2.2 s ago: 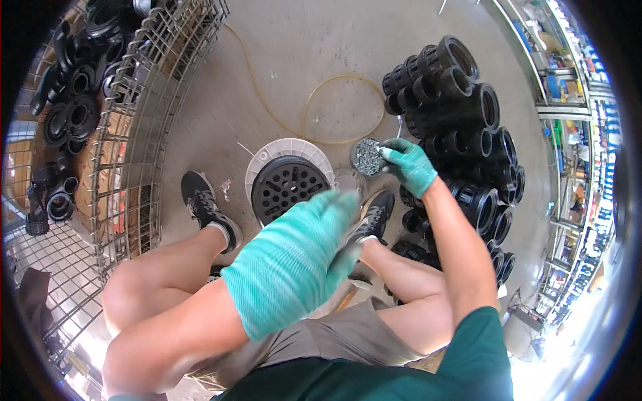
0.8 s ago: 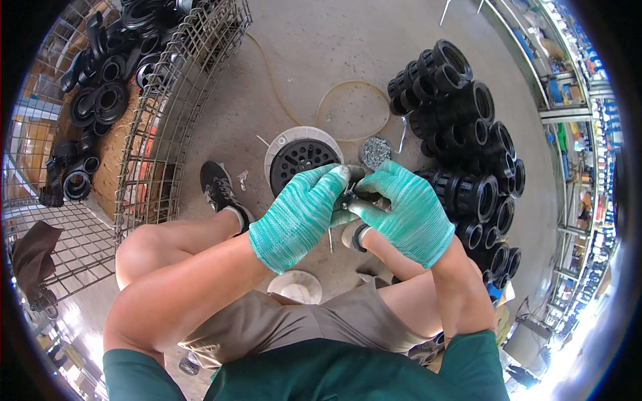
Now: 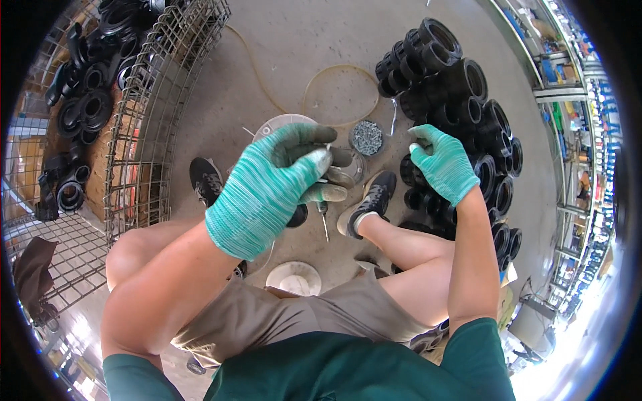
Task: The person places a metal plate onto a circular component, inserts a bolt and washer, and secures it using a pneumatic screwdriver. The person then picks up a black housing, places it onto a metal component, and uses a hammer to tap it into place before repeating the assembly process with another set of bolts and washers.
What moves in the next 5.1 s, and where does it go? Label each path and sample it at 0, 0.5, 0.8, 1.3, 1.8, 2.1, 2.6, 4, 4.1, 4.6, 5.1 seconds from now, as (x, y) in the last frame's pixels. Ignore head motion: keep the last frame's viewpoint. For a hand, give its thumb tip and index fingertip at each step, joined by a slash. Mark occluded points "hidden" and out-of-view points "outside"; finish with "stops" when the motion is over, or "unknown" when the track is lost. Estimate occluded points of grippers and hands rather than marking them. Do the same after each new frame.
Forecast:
silver bolt: (328, 147) (295, 94) (267, 103) (275, 94) (285, 110) (282, 113) (291, 113) (299, 124) (301, 123) (308, 126) (343, 161)
handful of bolts and washers: (308, 163) (285, 142) (262, 140) (273, 132) hidden hidden hidden hidden hidden hidden (312, 168)
left hand: (329, 151)/(335, 134) (290, 93)/(299, 82) (270, 100)/(267, 90) (269, 97)/(269, 83) (284, 100)/(273, 93) (288, 112)/(279, 104) (297, 110)/(288, 98) (308, 119)/(290, 112) (314, 120)/(296, 112) (320, 122)/(303, 115) (338, 170)/(334, 146)
right hand: (413, 149)/(412, 133) (357, 181)/(357, 172) (338, 177)/(339, 162) (350, 201)/(351, 203) (339, 193)/(350, 187) (338, 193)/(349, 188) (337, 192)/(348, 187) (338, 189)/(348, 187) (339, 190)/(348, 187) (336, 191)/(346, 189) (369, 142)/(369, 128)

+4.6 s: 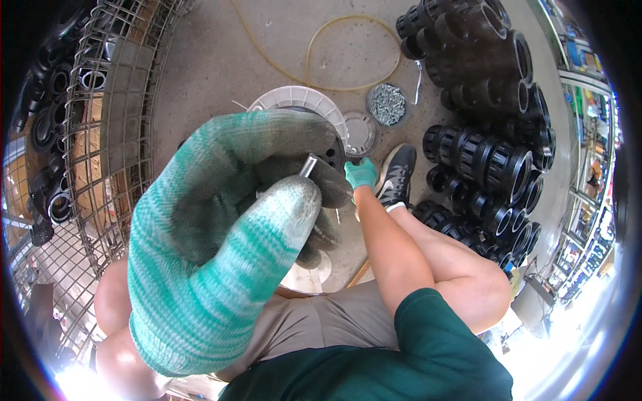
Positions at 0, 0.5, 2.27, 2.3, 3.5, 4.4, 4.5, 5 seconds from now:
silver bolt: (308, 166) (374, 222) (274, 210) (265, 212) (312, 184) (293, 179) (291, 179) (282, 176)
flat metal washer: hidden (396, 151) (260, 219) (250, 225) (303, 191) (286, 182) (284, 181) (276, 177)
handful of bolts and washers: hidden (318, 235) hidden hidden hidden (301, 226) (291, 227) (264, 239)
left hand: (336, 181)/(297, 127) (364, 242)/(359, 192) (208, 222)/(226, 177) (198, 224)/(218, 177) (314, 190)/(279, 158) (296, 169)/(315, 153) (294, 162)/(314, 148) (259, 151)/(277, 162)
right hand: (347, 164)/(358, 160) (412, 162)/(411, 134) (354, 174)/(367, 166) (356, 173)/(368, 167) (346, 173)/(359, 169) (337, 241)/(330, 203) (391, 163)/(373, 139) (341, 144)/(341, 132)

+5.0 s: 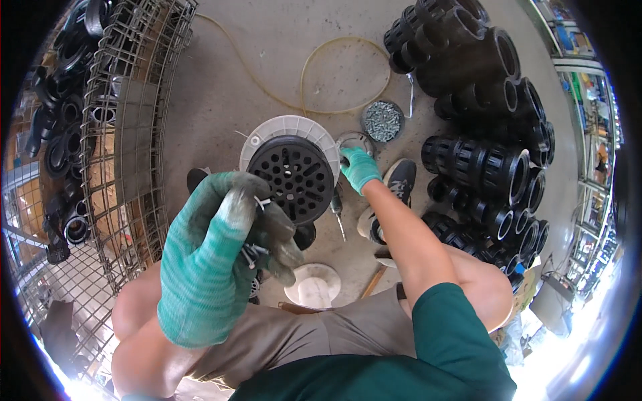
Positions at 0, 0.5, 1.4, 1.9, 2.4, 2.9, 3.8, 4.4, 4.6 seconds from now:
pneumatic screwdriver: (336, 204) (336, 204) (336, 204) (336, 204) (346, 178) (355, 153) (507, 112) (486, 99) (481, 110)
silver bolt: (264, 203) (264, 196) hidden hidden (220, 221) (220, 190) (280, 170) (295, 164) (286, 165)
flat metal washer: (259, 204) (258, 198) hidden hidden (221, 218) (220, 190) (280, 170) hidden hidden
handful of bolts and washers: (251, 254) (255, 248) (287, 253) hidden hidden hidden hidden hidden hidden
left hand: (239, 185)/(263, 190) (240, 182)/(259, 179) (279, 202)/(303, 197) (252, 231)/(268, 216) (204, 240)/(217, 184) (204, 225)/(226, 170) (280, 179)/(282, 167) (298, 173)/(297, 158) (289, 167)/(291, 155)
right hand: (343, 164)/(342, 152) (340, 157)/(338, 152) (306, 277)/(297, 260) (360, 175)/(358, 163) (325, 189)/(338, 181) (348, 167)/(358, 157) (497, 28)/(471, 28) (474, 30)/(458, 34) (474, 35)/(456, 39)

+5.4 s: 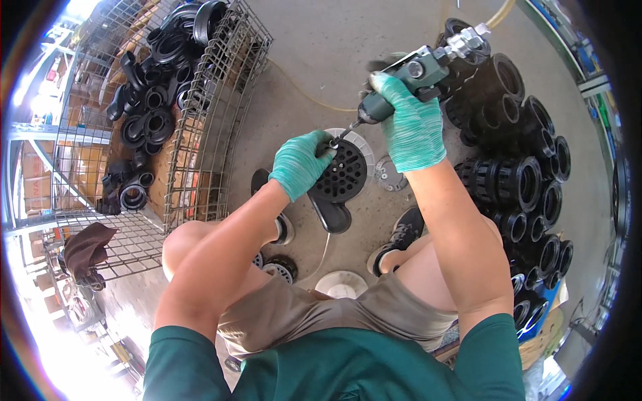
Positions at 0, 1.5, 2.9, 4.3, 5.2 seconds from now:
pneumatic screwdriver: (401, 85) (300, 129) (374, 132) (443, 118) (352, 147)
left hand: (333, 151)/(329, 136) (338, 150)/(331, 144) (344, 122)/(355, 111) (331, 150)/(325, 141) (306, 99)/(314, 100)
right hand: (375, 80)/(386, 62) (308, 138)/(304, 116) (354, 147)/(359, 122) (379, 118)/(384, 104) (384, 127)/(389, 115)

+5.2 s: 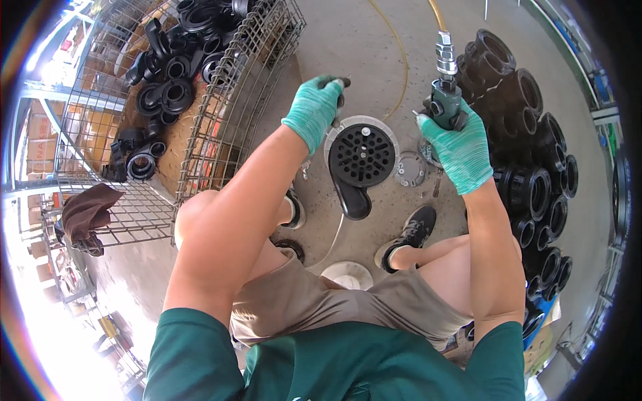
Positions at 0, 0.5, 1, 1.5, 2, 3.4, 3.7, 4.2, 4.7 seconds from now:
pneumatic screwdriver: (445, 105) (425, 117) (425, 117) (431, 115) (429, 114) (503, 106) (498, 102) (496, 102) (482, 104)
silver bolt with washer: (415, 113) (405, 120) (393, 129) (399, 126) (398, 125) (386, 135) (389, 137) (393, 140) (380, 149)
left hand: (343, 81)/(349, 84) (388, 123)/(391, 110) (372, 130)/(385, 111) (381, 122)/(387, 119) (393, 134)/(398, 127) (381, 139)/(377, 136) (386, 139)/(383, 140) (382, 136)/(388, 148) (374, 160)/(373, 145)
right hand: (420, 116)/(425, 106) (398, 122)/(399, 115) (400, 132)/(405, 118) (406, 131)/(412, 118) (405, 129)/(410, 116) (511, 76)/(501, 72) (507, 74)/(498, 72) (512, 73)/(496, 70) (490, 75)/(480, 78)

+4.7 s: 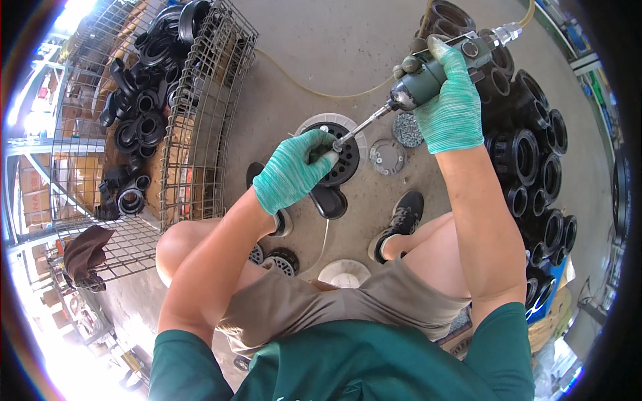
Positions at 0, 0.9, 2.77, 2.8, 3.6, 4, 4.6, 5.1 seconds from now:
pneumatic screwdriver: (433, 75) (383, 115) (369, 112) (364, 116) (371, 99) (364, 106) (361, 111) (372, 106)
silver bolt with washer: (337, 146) hidden (349, 164) stops
left hand: (335, 158)/(334, 142) (345, 169)/(348, 156) (317, 106)/(335, 112) (316, 103)/(338, 108) (320, 116)/(334, 114) (333, 131)/(340, 113) (329, 134)/(329, 111) (330, 124)/(331, 116)
right hand: (434, 42)/(427, 48) (343, 133)/(347, 104) (355, 134)/(349, 106) (353, 141)/(347, 114) (346, 124)/(353, 100) (340, 129)/(348, 107) (335, 131)/(342, 109) (341, 123)/(349, 110)

